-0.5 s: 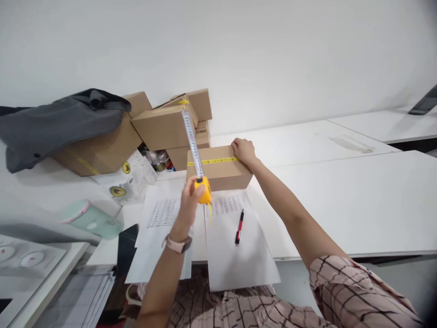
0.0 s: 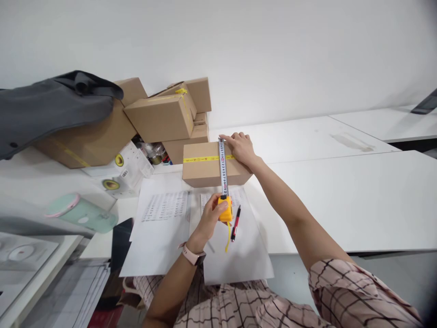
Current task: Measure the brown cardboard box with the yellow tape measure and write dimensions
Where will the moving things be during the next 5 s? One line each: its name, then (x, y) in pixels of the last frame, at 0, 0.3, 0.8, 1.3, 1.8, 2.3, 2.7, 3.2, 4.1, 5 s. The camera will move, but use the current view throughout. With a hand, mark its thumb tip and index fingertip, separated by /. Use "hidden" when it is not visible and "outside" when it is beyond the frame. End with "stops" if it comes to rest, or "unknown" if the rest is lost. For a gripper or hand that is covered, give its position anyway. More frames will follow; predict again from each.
yellow tape measure: (225, 209) (230, 216) (233, 218) (219, 236) (225, 255) (216, 231) (201, 221) (197, 220) stops
brown cardboard box with yellow tape: (216, 163) (216, 164) (215, 165) (213, 174) (211, 170) stops
red and black pen: (236, 223) (236, 223) (236, 223) (236, 223) (236, 223) (233, 220) (242, 223) (263, 199) (255, 197) (256, 197)
left hand: (229, 202)/(227, 199) (234, 208)/(231, 204) (238, 213)/(234, 207) (227, 242)/(218, 222) (230, 267)/(226, 237) (223, 240)/(207, 210) (206, 224)/(199, 207) (254, 237)/(249, 213) (254, 230)/(249, 212) (254, 230)/(249, 212)
right hand: (232, 143)/(221, 136) (230, 142)/(221, 141) (230, 142)/(221, 141) (222, 162)/(225, 151) (261, 169)/(249, 170) (234, 211)/(239, 212) (244, 216)/(238, 214) (256, 195)/(257, 201) (245, 197)/(251, 202) (246, 198)/(252, 203)

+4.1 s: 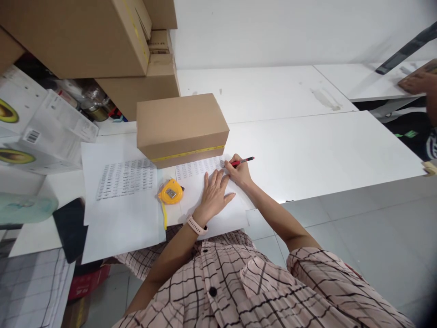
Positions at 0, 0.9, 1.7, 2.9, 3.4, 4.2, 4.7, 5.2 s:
red and black pen: (238, 162) (239, 161) (239, 161) (242, 160) (241, 161) (237, 165) (225, 170) (225, 170)
right hand: (226, 161)/(232, 166) (227, 162)/(233, 167) (227, 162)/(233, 166) (229, 161)/(235, 166) (229, 161)/(235, 166) (236, 163)/(228, 157) (243, 161)/(235, 155) (242, 159)/(236, 155)

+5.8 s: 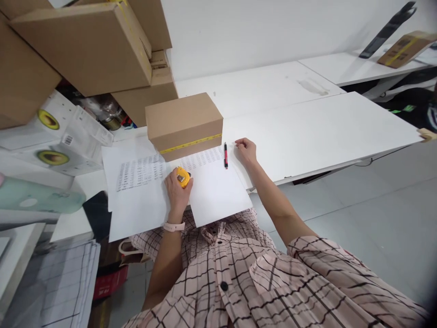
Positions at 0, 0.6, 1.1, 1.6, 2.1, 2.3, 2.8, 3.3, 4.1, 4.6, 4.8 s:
yellow tape measure: (182, 178) (183, 179) (190, 162) (125, 123) (130, 125) (131, 125) (200, 167) (198, 143) (154, 161) (144, 136) (151, 131)
brown cardboard box with yellow tape: (184, 126) (184, 126) (184, 126) (184, 126) (184, 126) (184, 126) (184, 126) (184, 126) (184, 126) (189, 121) (183, 114)
left hand: (191, 179)/(178, 168) (191, 179)/(178, 168) (193, 160)/(182, 143) (119, 110)/(122, 114) (128, 110)/(132, 117) (127, 111)/(132, 118) (198, 161)/(205, 154) (192, 129)/(203, 136) (159, 156)/(153, 151) (142, 128)/(143, 124) (159, 126)/(152, 121)
right hand: (241, 146)/(235, 143) (240, 146)/(234, 144) (200, 150)/(196, 149) (214, 96)/(219, 100) (207, 104)/(212, 110) (207, 104)/(214, 111) (184, 92)/(191, 99) (180, 96)/(185, 101) (222, 91)/(216, 100) (206, 77)/(211, 91) (199, 72)/(200, 84)

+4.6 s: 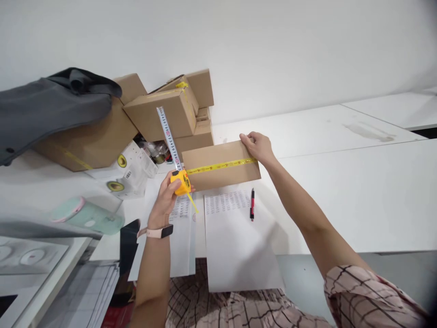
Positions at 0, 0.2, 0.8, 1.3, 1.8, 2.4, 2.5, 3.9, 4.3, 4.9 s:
yellow tape measure: (181, 182) (188, 179) (238, 203) (241, 206) (240, 208) (226, 233) (229, 235) (186, 214) (183, 189) (204, 160)
brown cardboard box with yellow tape: (221, 166) (216, 158) (215, 157) (214, 156) (214, 157) (215, 167) stops
red and black pen: (252, 204) (252, 204) (252, 204) (252, 204) (252, 204) (252, 204) (252, 204) (258, 194) (261, 202) (266, 199)
left hand: (181, 179)/(182, 172) (195, 179)/(190, 170) (243, 202)/(241, 193) (246, 205)/(241, 197) (245, 210)/(240, 199) (236, 242)/(227, 222) (238, 248)/(229, 224) (193, 220)/(185, 204) (196, 196)/(179, 180) (219, 187)/(215, 171)
right hand: (241, 134)/(245, 143) (235, 128)/(235, 136) (229, 127)/(230, 136) (222, 130)/(229, 137) (223, 128)/(230, 137) (227, 170)/(231, 166) (236, 166)/(234, 164) (259, 207)/(256, 200) (265, 210)/(257, 208) (260, 205)/(265, 207)

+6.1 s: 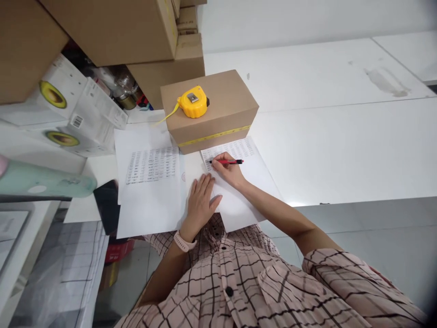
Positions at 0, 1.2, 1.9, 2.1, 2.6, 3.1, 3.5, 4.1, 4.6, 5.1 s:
yellow tape measure: (194, 102) (194, 102) (194, 102) (194, 102) (194, 102) (194, 102) (194, 102) (194, 102) (194, 100) (240, 191)
red and black pen: (227, 161) (225, 166) (226, 164) (225, 164) (225, 164) (225, 164) (225, 163) (252, 180) stops
left hand: (221, 195)/(217, 178) (219, 194)/(215, 180) (218, 194)/(215, 181) (219, 194)/(215, 180) (218, 194)/(215, 180) (219, 194)/(215, 180) (218, 194)/(215, 180) (210, 182)/(209, 175) (203, 112)/(190, 91) (249, 201)/(240, 179)
right hand: (212, 160)/(216, 162) (212, 167)/(220, 171) (213, 166)/(221, 170) (213, 166)/(220, 170) (214, 166)/(221, 170) (215, 166)/(221, 170) (215, 164)/(222, 168) (259, 173)/(245, 165) (258, 174)/(245, 165) (255, 178)/(251, 193)

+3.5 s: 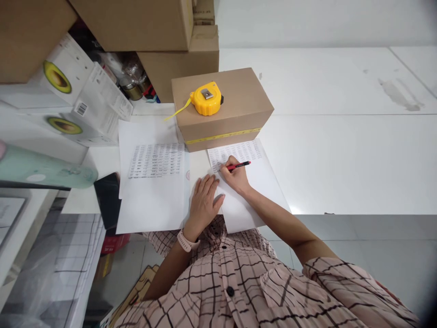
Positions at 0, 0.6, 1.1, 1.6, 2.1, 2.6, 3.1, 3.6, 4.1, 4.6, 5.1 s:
yellow tape measure: (208, 98) (208, 98) (207, 96) (250, 196) (140, 99) (151, 104) (151, 106) (222, 188) (244, 143) (251, 146) (184, 160)
red and black pen: (236, 166) (261, 185) stops
left hand: (223, 195)/(221, 181) (217, 184)/(216, 176) (215, 110)/(204, 86) (260, 207)/(251, 184) (135, 89)/(136, 93) (147, 93)/(150, 99) (148, 94)/(152, 99) (222, 182)/(225, 171) (247, 125)/(245, 132) (256, 126)/(252, 134) (193, 157)/(175, 147)
right hand: (222, 165)/(230, 170) (266, 177)/(252, 168) (265, 178)/(252, 168) (268, 185)/(260, 198) (294, 62)/(291, 87) (254, 85)/(254, 99) (252, 87)/(262, 97) (242, 61)/(250, 74) (220, 70)/(215, 67) (221, 73)/(214, 72) (287, 63)/(269, 71)

